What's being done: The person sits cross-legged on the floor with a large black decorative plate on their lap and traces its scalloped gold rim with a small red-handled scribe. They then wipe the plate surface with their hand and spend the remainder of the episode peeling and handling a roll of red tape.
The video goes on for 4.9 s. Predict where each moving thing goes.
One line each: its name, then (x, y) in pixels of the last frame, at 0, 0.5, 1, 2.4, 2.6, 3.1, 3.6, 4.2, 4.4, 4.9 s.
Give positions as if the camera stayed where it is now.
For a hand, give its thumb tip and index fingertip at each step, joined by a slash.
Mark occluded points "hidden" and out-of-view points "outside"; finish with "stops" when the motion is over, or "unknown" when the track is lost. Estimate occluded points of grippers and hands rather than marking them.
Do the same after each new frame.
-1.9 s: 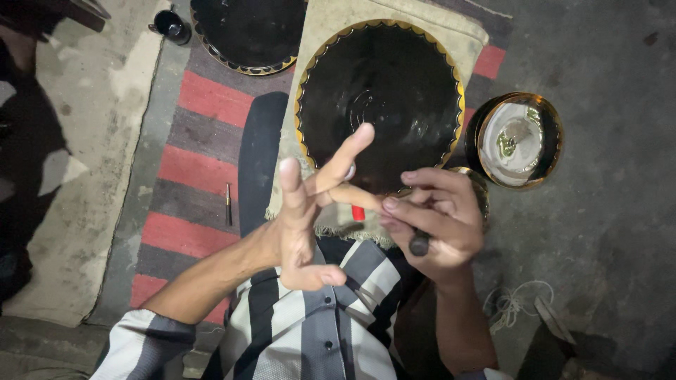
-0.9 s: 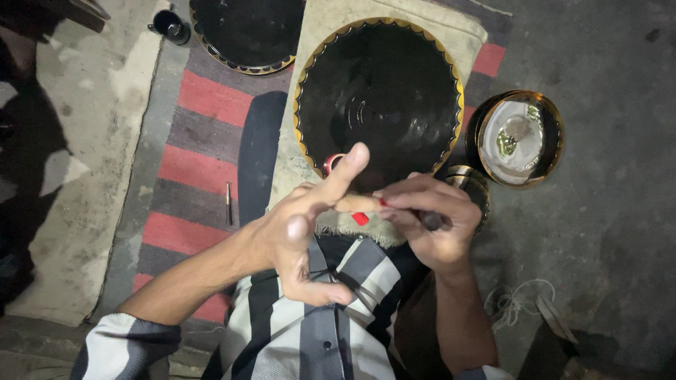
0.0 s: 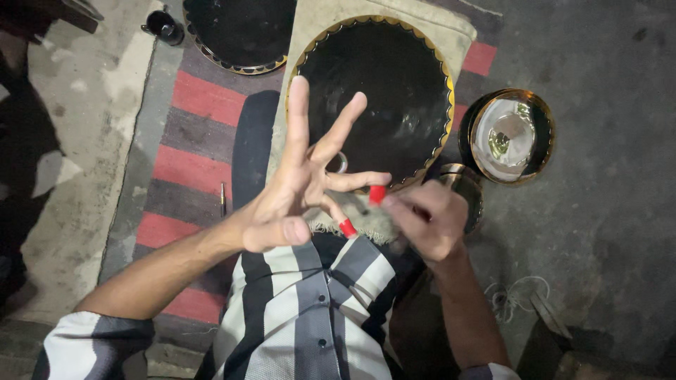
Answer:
red tape roll: (337, 164) (337, 164) (337, 164) (337, 164) (337, 164) (335, 164) (336, 161) (328, 171) (328, 186) (321, 212)
red-handled scribe: (421, 214) (412, 224) (415, 210) (333, 258) (335, 258) (365, 160) (371, 160) (423, 208) (452, 233) (424, 229)
small piece of red tape: (377, 194) (383, 194) (379, 204) (340, 204) (325, 182) (291, 132) (295, 130) hidden hidden hidden
left hand: (306, 228)/(290, 83) (340, 295)/(378, 227) (327, 246)/(351, 312) (357, 266)/(368, 215) (358, 258)/(367, 215) (336, 188)/(338, 148) (339, 184)/(337, 149) (348, 194)/(313, 167) (352, 211)/(328, 174) (363, 240)/(347, 209)
right hand: (385, 205)/(386, 198) (384, 207)/(392, 192) (383, 208)/(389, 197) (349, 231)/(353, 220) (348, 231)/(347, 218) (371, 156)/(366, 114) (372, 160)/(359, 121) (398, 251)/(386, 241) (458, 231)/(424, 223) (383, 230)/(401, 218)

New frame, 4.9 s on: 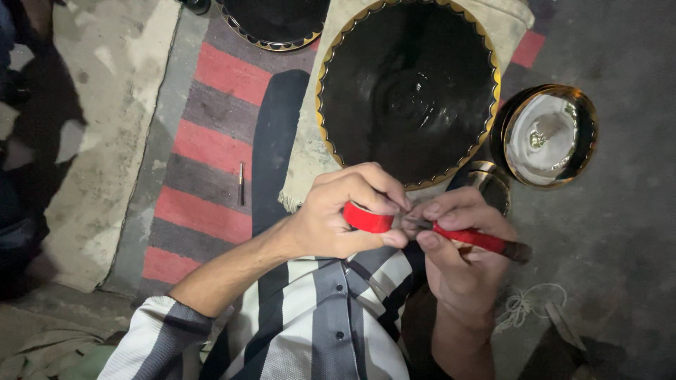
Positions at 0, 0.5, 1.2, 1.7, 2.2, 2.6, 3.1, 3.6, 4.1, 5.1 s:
red tape roll: (368, 216) (367, 210) (362, 216) (368, 209) (357, 202) (344, 202) (340, 203) (355, 198) (374, 198) (375, 204)
red-handled scribe: (470, 237) (466, 246) (463, 241) (457, 233) (446, 230) (441, 234) (437, 234) (441, 228) (442, 232) (442, 242)
left hand: (401, 244)/(387, 210) (398, 247)/(386, 203) (398, 241)/(380, 209) (396, 241)/(385, 209) (391, 244)/(383, 199) (376, 246)/(371, 202) (377, 245)/(365, 202) (390, 233)/(375, 199) (387, 221)/(392, 177) (380, 233)/(380, 183)
right hand: (422, 234)/(444, 224) (417, 229)/(434, 225) (412, 221)/(425, 215) (413, 229)/(419, 221) (421, 226)/(427, 215) (410, 226)/(418, 213) (394, 218)/(407, 208) (404, 222)/(407, 213) (400, 214)/(410, 183) (398, 214)/(402, 191)

